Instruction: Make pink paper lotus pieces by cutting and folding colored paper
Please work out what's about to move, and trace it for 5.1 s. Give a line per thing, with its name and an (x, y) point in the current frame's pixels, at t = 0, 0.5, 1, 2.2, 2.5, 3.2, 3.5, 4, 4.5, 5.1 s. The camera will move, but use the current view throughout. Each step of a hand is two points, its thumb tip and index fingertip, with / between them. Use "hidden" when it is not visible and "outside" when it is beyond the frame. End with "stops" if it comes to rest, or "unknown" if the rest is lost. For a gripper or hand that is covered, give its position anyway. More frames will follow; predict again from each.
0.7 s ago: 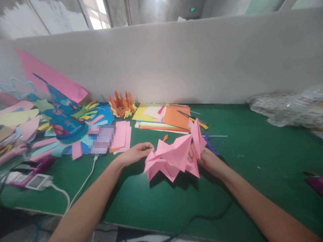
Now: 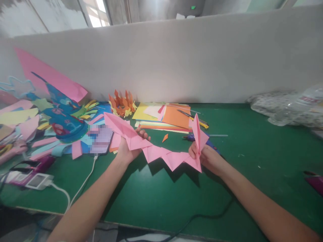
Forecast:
pink folded paper crown: (161, 154) (164, 160) (170, 165) (170, 168) (170, 169) (172, 171) (171, 172) (171, 172) stops
left hand: (135, 127)/(137, 131) (139, 132)/(135, 137) (154, 152)/(153, 152) (160, 166)/(163, 159) (162, 165)/(162, 157) (162, 174)/(162, 164) (162, 178)/(162, 166) (166, 179)/(166, 167) (164, 184)/(166, 168) (166, 181)/(165, 168)
right hand: (194, 147)/(197, 155) (192, 149)/(196, 156) (189, 158)/(198, 164) (183, 162)/(185, 167) (181, 162)/(188, 168) (182, 161)/(192, 165) (181, 161)/(190, 166) (179, 160)/(188, 166) (179, 160)/(188, 165) (185, 192)/(178, 176)

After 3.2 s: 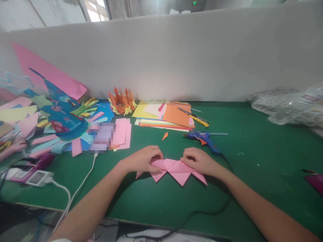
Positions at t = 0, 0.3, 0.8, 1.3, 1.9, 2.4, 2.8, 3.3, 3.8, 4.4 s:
left hand: (162, 172)/(162, 162) (162, 176)/(162, 163) (166, 176)/(167, 165) (164, 181)/(166, 166) (166, 178)/(165, 166) (165, 179)/(165, 166) (166, 179)/(167, 165) (166, 180)/(167, 166) (165, 180)/(166, 171) (165, 182)/(167, 172)
right hand: (182, 159)/(192, 163) (181, 158)/(190, 164) (179, 158)/(189, 164) (179, 158)/(188, 163) (185, 189)/(178, 174) (183, 188)/(179, 177) (183, 189)/(177, 175) (183, 188)/(176, 173) (182, 188)/(176, 173) (181, 178)/(176, 173)

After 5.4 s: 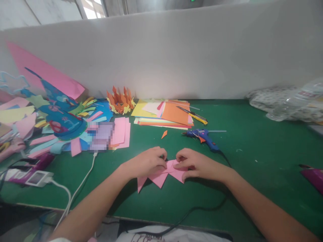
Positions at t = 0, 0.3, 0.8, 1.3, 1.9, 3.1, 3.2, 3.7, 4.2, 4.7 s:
blue hot glue gun: (201, 136) (201, 136) (201, 136) (202, 136) (203, 134) (187, 156) (187, 156) (189, 154) (190, 155) (190, 159)
left hand: (166, 168)/(165, 171) (166, 170)/(165, 173) (165, 170)/(164, 171) (160, 165)/(165, 171) (164, 170)/(164, 169) stops
right hand: (181, 180)/(178, 174) (179, 173)/(177, 172) (180, 171)/(176, 171) (202, 141)/(208, 138) (205, 148)/(204, 146) (187, 161)/(188, 162) (187, 160)/(188, 162) (189, 159)/(189, 159) (189, 161)/(197, 163) (190, 166)/(200, 169)

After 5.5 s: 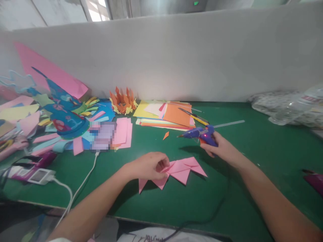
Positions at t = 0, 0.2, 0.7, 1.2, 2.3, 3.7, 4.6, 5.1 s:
blue hot glue gun: (203, 134) (202, 135) (200, 137) (200, 139) (200, 139) (227, 125) stops
left hand: (166, 177)/(168, 168) (165, 165)/(166, 170) (163, 168)/(166, 170) (163, 168)/(166, 169) (170, 172)/(168, 168) (168, 174)/(174, 164) (171, 174)/(169, 164) (170, 175)/(169, 164)
right hand: (200, 144)/(203, 137) (199, 141)/(204, 139) (199, 140)/(205, 141) (179, 175)/(174, 174) (178, 172)/(178, 177) (231, 131)/(234, 130) (178, 168)/(184, 169) (172, 171)/(181, 169)

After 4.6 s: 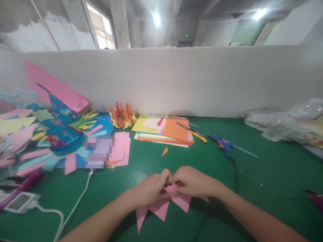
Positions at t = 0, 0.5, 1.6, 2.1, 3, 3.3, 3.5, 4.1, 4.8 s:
pink folded paper crown: (173, 196) (172, 200) (169, 173) (171, 179) (168, 161) (166, 153) (165, 152) (159, 114) (158, 118)
left hand: (171, 198)/(169, 186) (170, 199)/(169, 185) (166, 162)/(163, 157) (169, 167)/(158, 163) (154, 152)/(156, 151) (146, 150)/(146, 145) (147, 150)/(146, 145) (141, 112)/(144, 112) (155, 129)/(158, 119)
right hand: (179, 191)/(186, 192) (173, 194)/(182, 192) (169, 168)/(164, 163) (169, 169)/(167, 170) (176, 155)/(173, 154) (178, 150)/(177, 148) (180, 147)/(176, 146) (174, 109)/(170, 115) (160, 129)/(156, 121)

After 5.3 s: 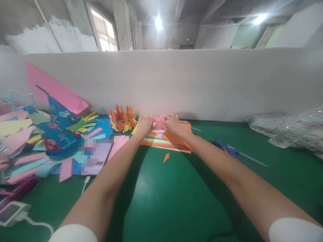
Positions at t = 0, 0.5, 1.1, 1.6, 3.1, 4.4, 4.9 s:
bunch of orange and pastel paper sheets: (170, 135) (170, 135) (167, 133) (166, 134) (165, 128) (165, 125) (166, 125)
left hand: (157, 126)/(153, 127) (150, 132)/(149, 131) (150, 134)/(151, 132) (150, 135)/(150, 134) (153, 134)/(153, 130) (167, 132)/(163, 128) (157, 142)/(160, 143)
right hand: (163, 126)/(165, 126) (163, 129)/(163, 124) (164, 136)/(161, 131) (164, 137)/(165, 134) (168, 131)/(168, 126) (170, 124)/(172, 126) (171, 125)/(172, 127)

